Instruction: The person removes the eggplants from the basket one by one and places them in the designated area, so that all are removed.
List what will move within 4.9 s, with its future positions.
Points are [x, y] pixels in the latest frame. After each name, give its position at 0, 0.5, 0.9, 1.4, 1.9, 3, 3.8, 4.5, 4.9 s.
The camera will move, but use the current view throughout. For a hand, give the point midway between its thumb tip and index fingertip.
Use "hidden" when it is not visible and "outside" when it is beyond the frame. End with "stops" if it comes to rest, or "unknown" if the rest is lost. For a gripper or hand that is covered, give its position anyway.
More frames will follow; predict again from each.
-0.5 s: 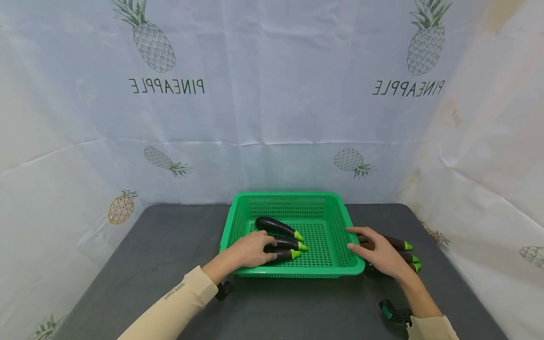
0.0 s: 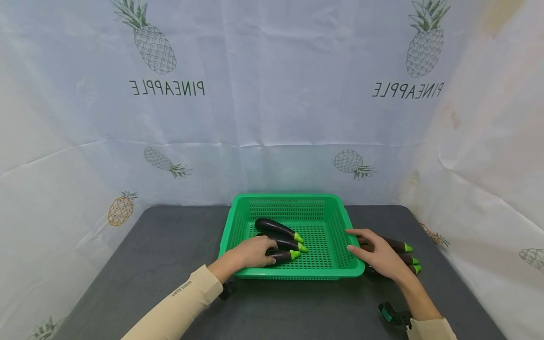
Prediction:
dark purple eggplant: [279, 258] [277, 253] [272, 249] [269, 249] [261, 241] [204, 222] [199, 230] [200, 238] [201, 238]
left hand: [276, 260] [277, 257] [275, 253] [270, 253] [259, 246] [202, 224] [195, 232] [201, 242] [202, 239]

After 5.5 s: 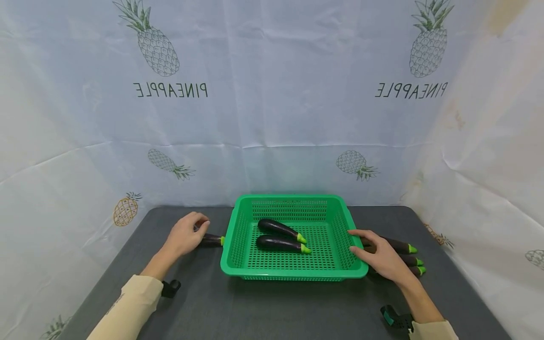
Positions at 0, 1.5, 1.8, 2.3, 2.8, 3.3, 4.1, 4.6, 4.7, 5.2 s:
left hand: [206, 226] [252, 220] [264, 214] [281, 209] [289, 215] [289, 225] [294, 241] stops

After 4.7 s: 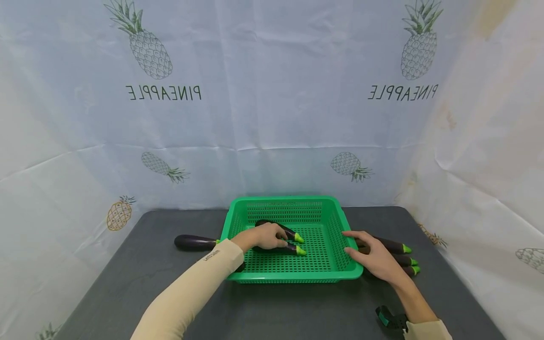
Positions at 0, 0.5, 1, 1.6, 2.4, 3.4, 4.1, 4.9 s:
dark purple eggplant: [280, 248] [280, 246] [284, 232] [279, 221] [249, 219] [206, 224] [195, 230] [197, 245]
left hand: [288, 246] [288, 246] [292, 234] [286, 223] [253, 221] [208, 224] [196, 232] [199, 249]

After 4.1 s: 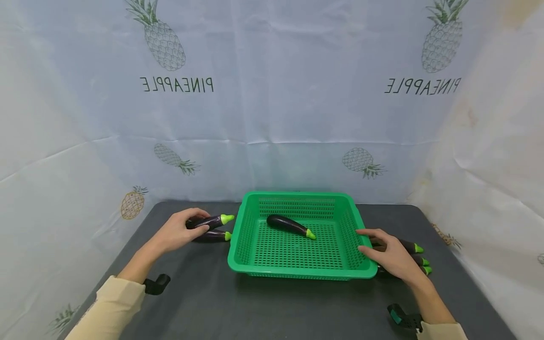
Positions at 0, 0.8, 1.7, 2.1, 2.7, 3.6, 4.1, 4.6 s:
dark purple eggplant: [208, 223] [209, 237] [207, 244] [207, 245] [202, 252] stops
left hand: [206, 224] [209, 242] [209, 248] [209, 243] [216, 228] [250, 210] [275, 203] [292, 201]

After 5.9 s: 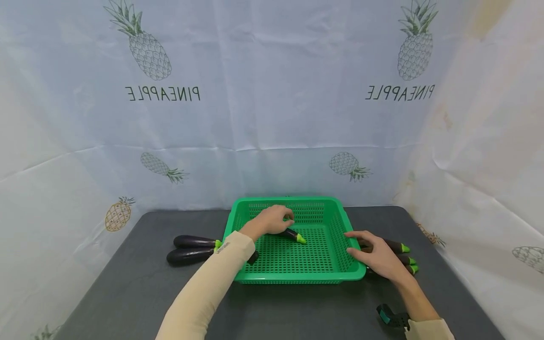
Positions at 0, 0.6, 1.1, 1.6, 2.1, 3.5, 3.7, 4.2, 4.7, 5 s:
dark purple eggplant: [286, 232] [285, 233] [284, 235] [285, 228] [282, 221] [253, 219] [247, 218] [226, 222] [209, 227] [201, 231]
left hand: [295, 224] [293, 232] [291, 238] [294, 233] [290, 225] [258, 222] [251, 222] [229, 227] [211, 230] [202, 233]

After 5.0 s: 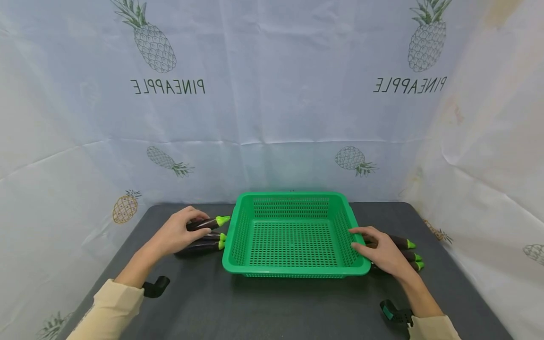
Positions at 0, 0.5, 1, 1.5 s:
dark purple eggplant: [206, 225] [202, 239] [203, 249] [203, 250]
left hand: [207, 227] [206, 244] [207, 254] [207, 256]

